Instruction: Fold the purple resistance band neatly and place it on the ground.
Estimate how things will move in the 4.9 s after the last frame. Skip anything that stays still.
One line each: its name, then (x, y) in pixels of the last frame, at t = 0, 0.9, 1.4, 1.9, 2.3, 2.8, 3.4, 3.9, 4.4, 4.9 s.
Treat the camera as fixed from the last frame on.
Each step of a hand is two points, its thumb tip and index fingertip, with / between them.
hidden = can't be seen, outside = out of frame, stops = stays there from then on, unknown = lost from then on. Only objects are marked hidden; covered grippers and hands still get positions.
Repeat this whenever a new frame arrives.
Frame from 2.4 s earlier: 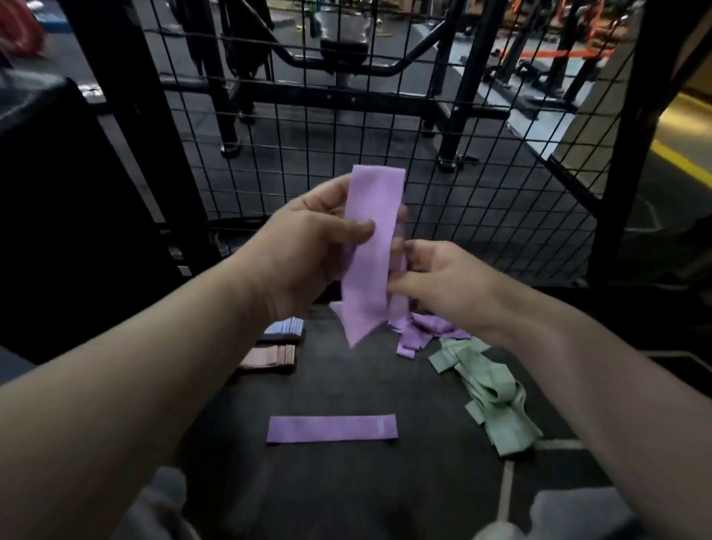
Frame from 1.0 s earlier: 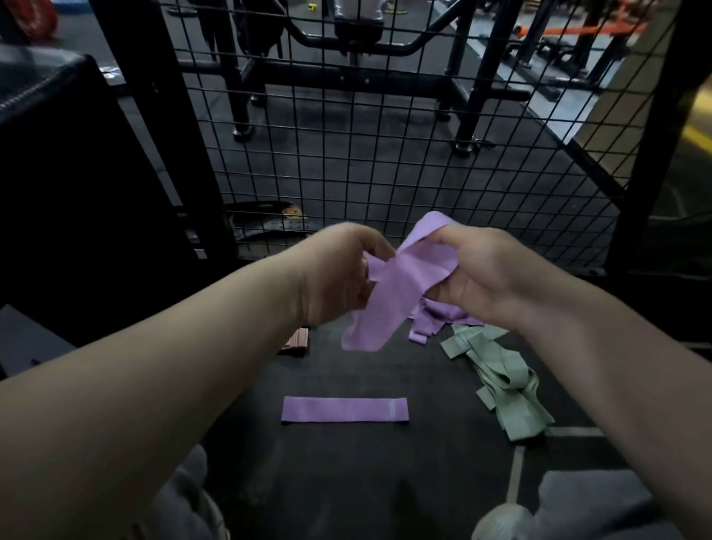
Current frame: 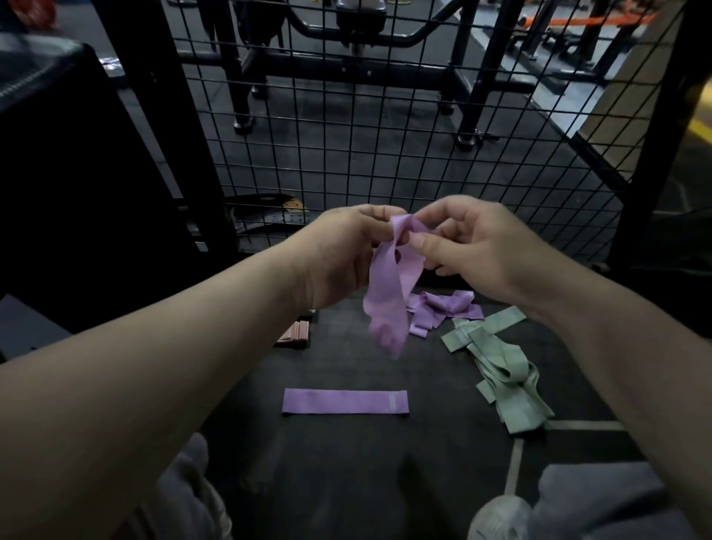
purple resistance band: (392, 281) (426, 270) (409, 253) (433, 246) (426, 259) (402, 252) (394, 284) (411, 260) (479, 224) (482, 199)
left hand: (399, 240)/(417, 221) (406, 236)/(413, 242) (387, 202)/(405, 179) (405, 270)/(428, 274) (412, 262)/(423, 254) (384, 206)/(400, 205) (399, 236)/(413, 238) (413, 258)/(418, 242) (400, 308)/(399, 309) (379, 264)/(359, 267)
right hand: (409, 240)/(409, 222) (467, 182)/(436, 197) (405, 247)/(395, 258) (467, 171)/(436, 157) (459, 189)/(420, 223) (416, 264)/(407, 260) (425, 222)/(424, 209) (438, 200)/(432, 196) (572, 127)/(565, 132) (613, 128)/(610, 127)

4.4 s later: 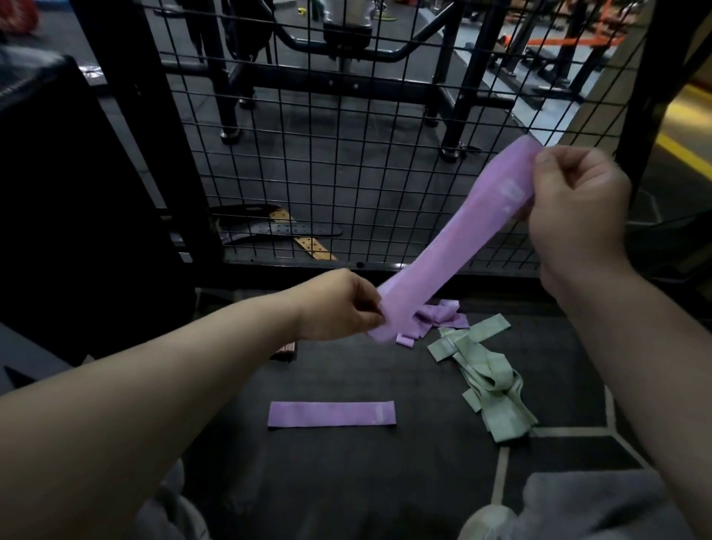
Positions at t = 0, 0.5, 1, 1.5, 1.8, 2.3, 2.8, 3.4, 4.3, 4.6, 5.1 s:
purple resistance band: (458, 238) (461, 214) (395, 264) (359, 319) (376, 289) (366, 301) (377, 311) (381, 301) (370, 288) (350, 281) (323, 253)
left hand: (384, 320)/(382, 321) (363, 277)/(344, 279) (382, 248)/(386, 264) (379, 255)/(367, 251) (367, 246)/(369, 250) (376, 234)/(374, 251) (384, 264)/(391, 270) (366, 250)/(370, 289) (396, 257)/(399, 248) (324, 176)/(335, 168) (262, 161)/(268, 149)
right hand: (543, 148)/(536, 152) (581, 149)/(578, 148) (456, 220)/(462, 210) (368, 286)/(379, 276) (396, 271)/(391, 270) (385, 267)/(389, 259) (394, 257)/(397, 272) (397, 257)/(395, 275) (377, 327)/(363, 284) (377, 346)/(367, 330) (387, 351)/(361, 303)

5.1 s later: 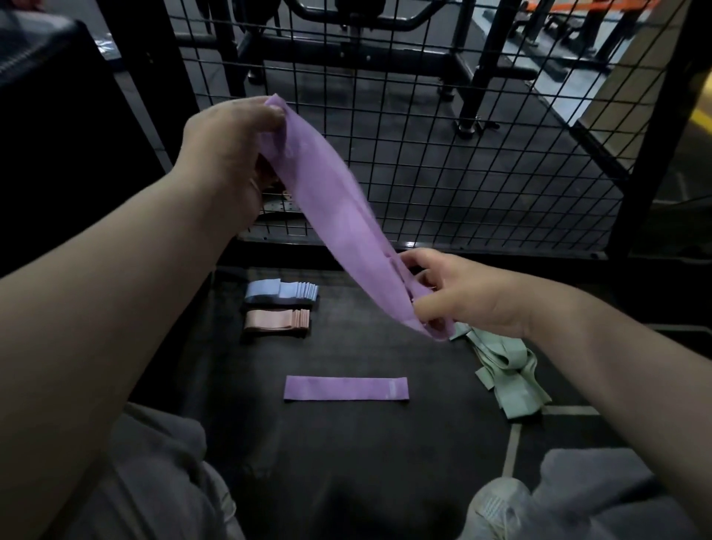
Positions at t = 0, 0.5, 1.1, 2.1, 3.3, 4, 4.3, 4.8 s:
purple resistance band: (345, 223) (343, 218) (337, 218) (384, 222) (349, 374) stops
left hand: (283, 125)/(290, 113) (234, 133)/(232, 132) (229, 140)/(223, 135) (277, 190)/(275, 190) (282, 355)/(276, 355) (290, 383)/(287, 385) (290, 379)/(286, 381) (300, 385)/(287, 363)
right hand: (410, 322)/(383, 275) (429, 243)/(399, 246) (427, 263)/(432, 253) (488, 218)/(491, 217) (418, 369)/(422, 370) (404, 380)/(405, 379) (403, 382)/(405, 380) (394, 388)/(405, 370)

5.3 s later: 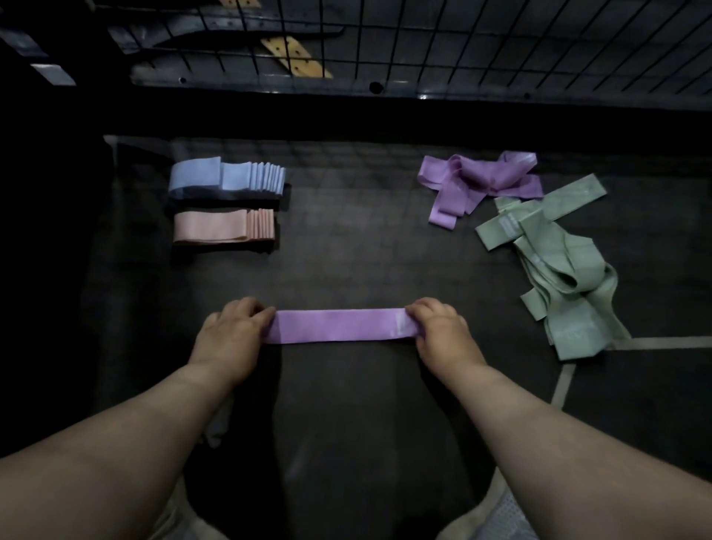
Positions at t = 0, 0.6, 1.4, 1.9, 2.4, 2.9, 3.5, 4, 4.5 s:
purple resistance band: (487, 177) (487, 177) (531, 153) outside outside outside (331, 218) (568, 13) (467, 105)
left hand: (264, 330)/(275, 299) (270, 343)/(266, 313) (350, 272)/(347, 247) unknown
right hand: (424, 332)/(405, 306) (433, 274)/(435, 253) (593, 67)/(611, 42) unknown

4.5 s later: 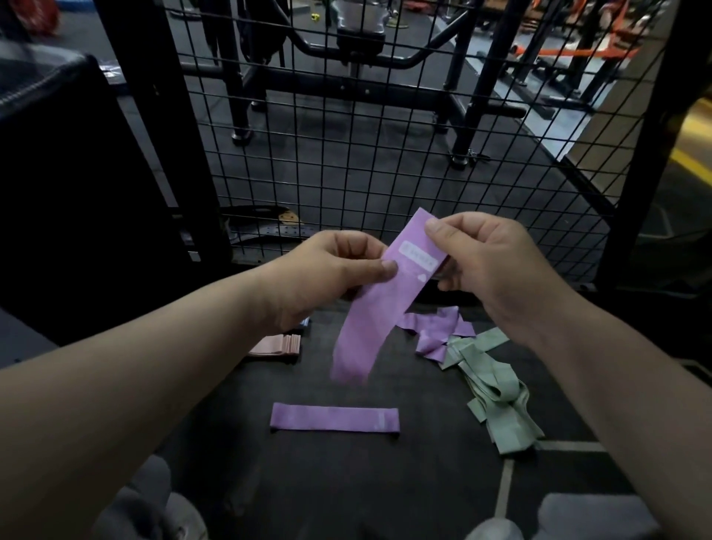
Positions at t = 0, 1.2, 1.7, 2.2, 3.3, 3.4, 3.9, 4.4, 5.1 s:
purple resistance band: (384, 298) (337, 384) (336, 419) stops
left hand: (393, 271)/(395, 273) (268, 375)/(269, 376) (278, 409)/(274, 414) (279, 405)/(275, 407) (287, 418)/(294, 395) (286, 425)/(293, 394) (273, 405)/(268, 406) (280, 410)/(272, 410) (288, 383)/(281, 371)
right hand: (428, 225)/(421, 241) (409, 372)/(410, 378) (399, 413)/(400, 418) (393, 411)/(395, 411) (389, 425)/(387, 404) (386, 435)/(388, 403) (394, 418)/(399, 422) (396, 416)/(403, 417) (437, 325)/(448, 325)

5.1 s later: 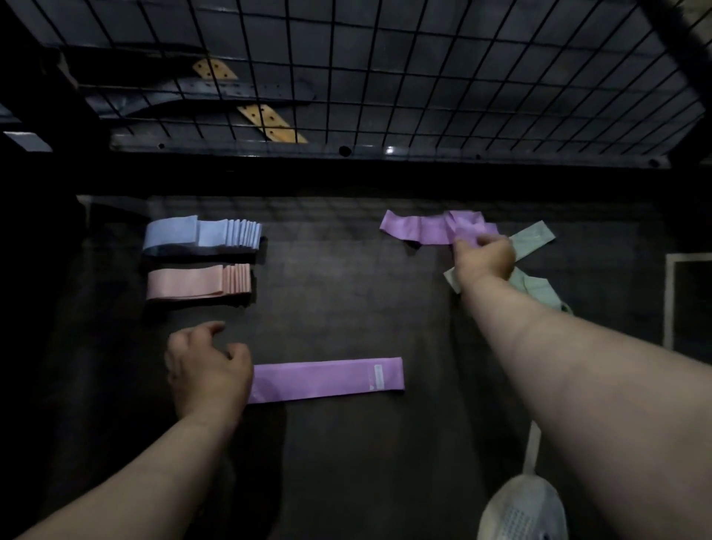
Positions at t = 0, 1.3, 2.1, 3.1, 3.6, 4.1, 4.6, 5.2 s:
purple resistance band: (469, 228) hidden hidden outside (312, 11) hidden hidden hidden

